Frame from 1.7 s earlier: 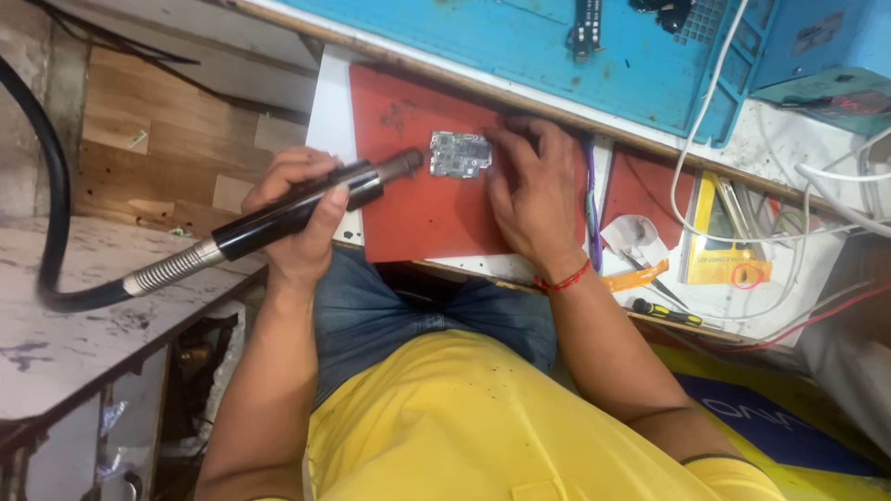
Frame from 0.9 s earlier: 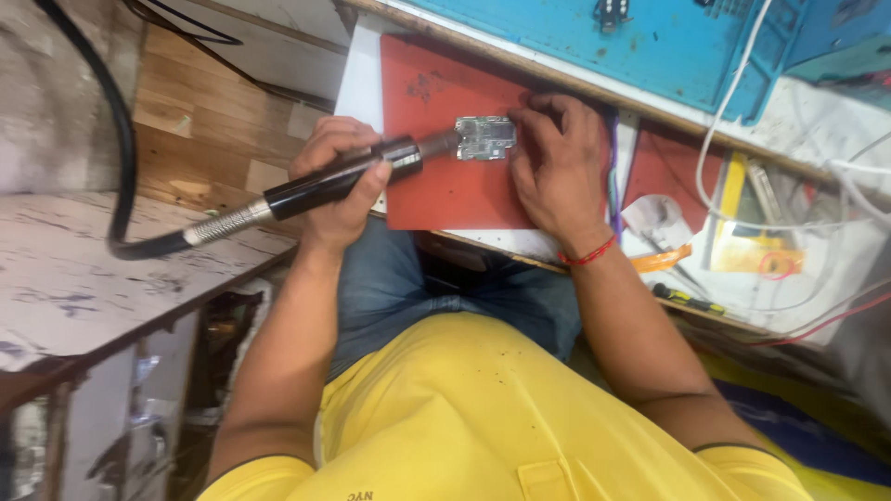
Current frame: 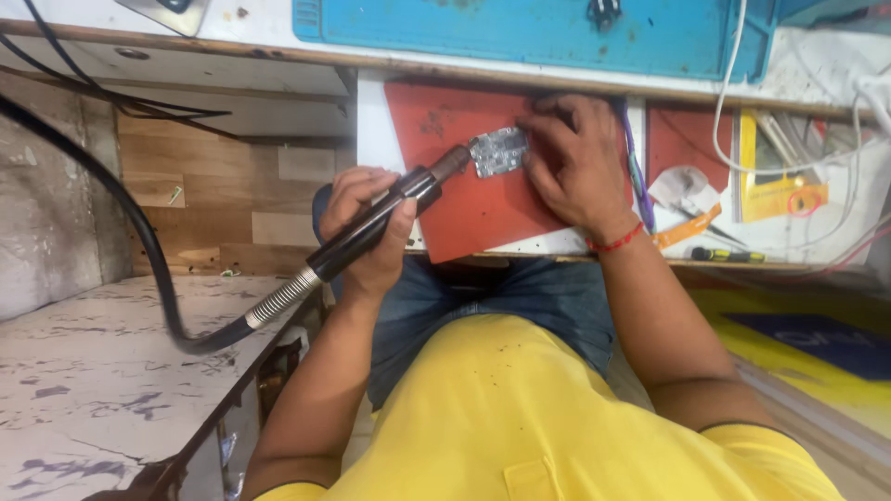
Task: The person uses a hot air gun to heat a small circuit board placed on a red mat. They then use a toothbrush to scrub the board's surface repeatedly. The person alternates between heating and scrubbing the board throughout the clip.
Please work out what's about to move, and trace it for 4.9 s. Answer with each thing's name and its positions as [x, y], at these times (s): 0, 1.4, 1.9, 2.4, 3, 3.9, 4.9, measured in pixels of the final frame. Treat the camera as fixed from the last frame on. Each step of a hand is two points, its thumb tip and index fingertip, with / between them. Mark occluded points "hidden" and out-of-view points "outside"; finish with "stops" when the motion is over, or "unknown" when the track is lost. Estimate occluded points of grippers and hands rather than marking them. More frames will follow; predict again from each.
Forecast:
black hot air gun: [373, 224] [368, 227] [379, 216] [392, 223] [401, 236] [408, 232] [386, 214]
small circuit board: [498, 152] [495, 176] [502, 169] [509, 169] [499, 168] stops
left hand: [412, 207]/[390, 189] [404, 201]/[386, 186] [415, 193]/[396, 176] [433, 205]/[412, 185] [448, 219]/[430, 198] [458, 218]/[436, 199] [421, 192]/[400, 176]

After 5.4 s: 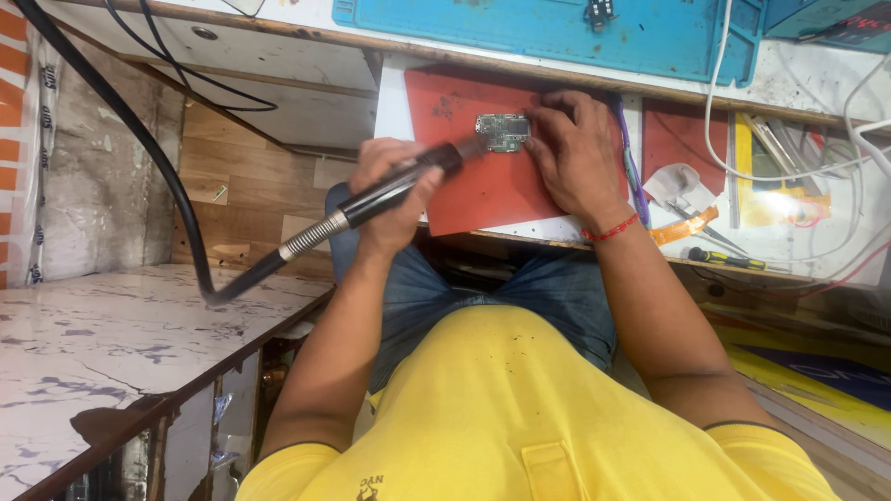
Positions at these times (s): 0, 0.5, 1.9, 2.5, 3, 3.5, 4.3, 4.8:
black hot air gun: [397, 185] [403, 189] [402, 191] [438, 196] hidden hidden hidden hidden
purple toothbrush: [631, 164] [631, 164] [631, 164] [631, 164] [631, 164] [627, 124] [525, 188] [546, 171]
left hand: [437, 172]/[423, 155] [451, 183]/[437, 162] [444, 174]/[428, 160] [395, 216]/[405, 192] unknown
right hand: [529, 144]/[531, 113] [521, 154]/[520, 125] [531, 142]/[533, 112] [496, 185]/[474, 132] [585, 205]/[625, 160] [619, 142]/[638, 116] [554, 206]/[527, 156] [561, 193]/[531, 146]

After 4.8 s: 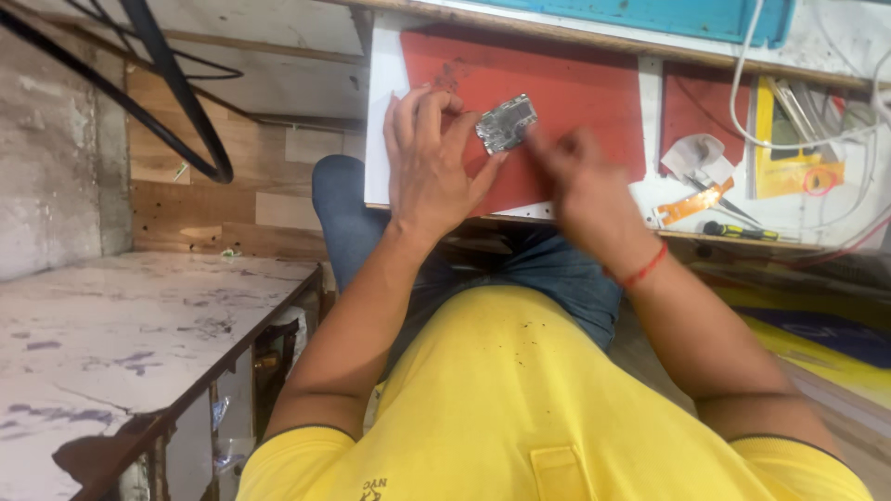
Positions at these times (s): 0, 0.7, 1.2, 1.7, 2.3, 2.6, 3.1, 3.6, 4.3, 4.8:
small circuit board: [505, 124] [493, 116] [495, 113] [496, 110] [502, 143] [497, 143] [495, 141] [490, 135] [501, 131] [496, 118]
purple toothbrush: [546, 150] [513, 167] [510, 149] [535, 126] [522, 180] [531, 143] [499, 151] [532, 149] [524, 157] [531, 133]
right hand: [563, 172]/[530, 123] [543, 180]/[516, 139] [537, 176]/[497, 136] [554, 168]/[520, 125] [551, 180]/[512, 129] [549, 181]/[512, 133] [529, 192]/[497, 143] [551, 181]/[517, 136] [551, 172]/[518, 129] [556, 168]/[521, 116]

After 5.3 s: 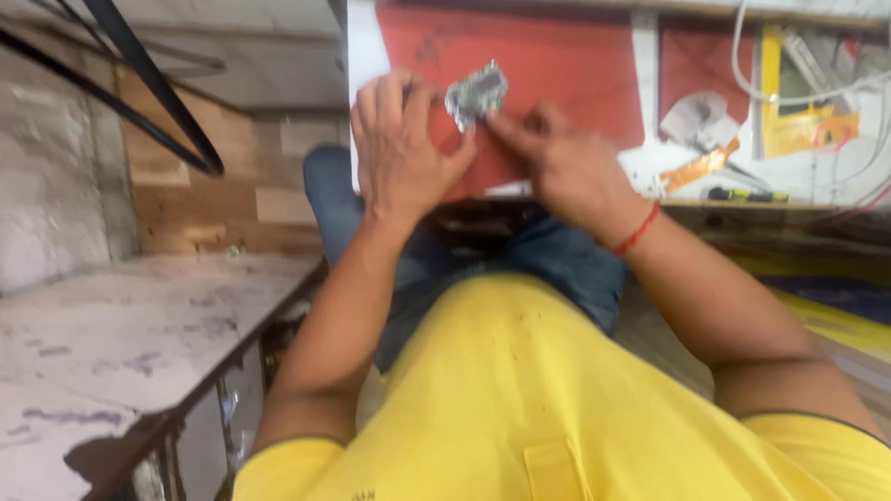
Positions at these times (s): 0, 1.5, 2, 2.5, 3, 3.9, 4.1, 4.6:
small circuit board: [476, 95] [473, 119] [471, 114] [479, 113] [479, 115] [481, 103] [484, 110] [488, 115]
purple toothbrush: [508, 131] [517, 113] [511, 126] [497, 148] [510, 156] [517, 136] [515, 145] [522, 154]
left hand: [469, 135]/[438, 98] [467, 160]/[435, 127] [469, 150]/[437, 120] [467, 145]/[435, 120] [469, 149]/[441, 113] [479, 148]/[452, 104] [480, 148]/[452, 113] [480, 146]/[453, 115]
right hand: [547, 144]/[504, 99] [525, 163]/[491, 119] [535, 157]/[495, 111] [530, 153]/[490, 108] [529, 171]/[488, 123] [545, 157]/[507, 114] [547, 163]/[509, 125] [551, 165]/[513, 125]

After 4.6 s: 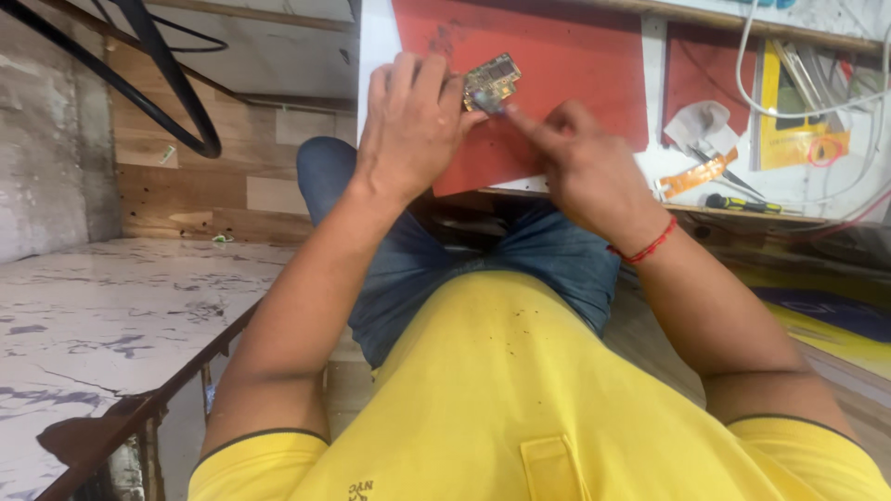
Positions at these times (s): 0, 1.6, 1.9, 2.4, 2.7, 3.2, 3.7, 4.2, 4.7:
small circuit board: [490, 82] [498, 73] [490, 69] [475, 101] [475, 101] [486, 84] stops
purple toothbrush: [525, 124] [528, 106] [515, 109] [518, 126] [504, 114] [528, 84] [517, 110] [510, 131] [508, 132]
left hand: [481, 115]/[454, 80] [483, 118]/[457, 77] [484, 120]/[453, 83] [564, 284]/[550, 272] outside [497, 134]/[481, 72] [477, 123]/[450, 90] [479, 125]/[451, 86] [479, 117]/[449, 80]
right hand: [554, 138]/[517, 92] [547, 134]/[514, 84] [542, 137]/[505, 87] [546, 142]/[511, 88] [527, 157]/[488, 110] [535, 130]/[502, 81] [540, 135]/[501, 87] stops

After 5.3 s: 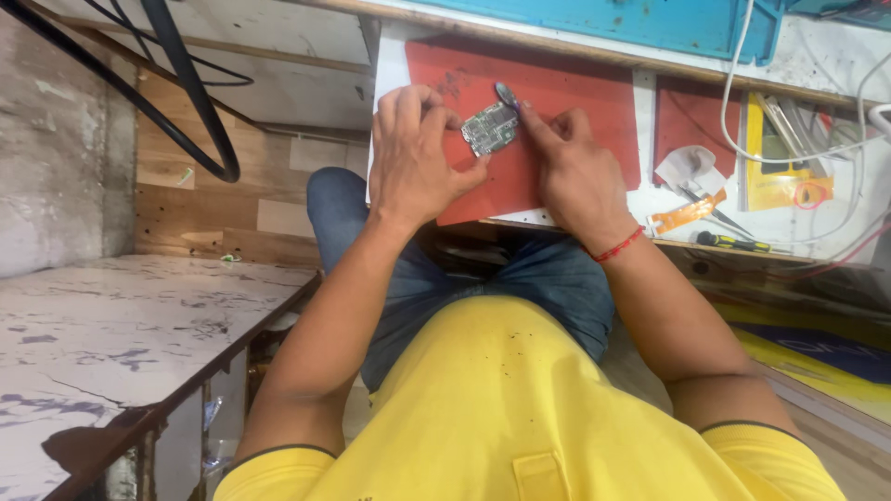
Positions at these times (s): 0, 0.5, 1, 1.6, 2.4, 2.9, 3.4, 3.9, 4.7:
purple toothbrush: [535, 127] [526, 133] [524, 143] [522, 154] [532, 133] [527, 137] [518, 158] [510, 165] [528, 157]

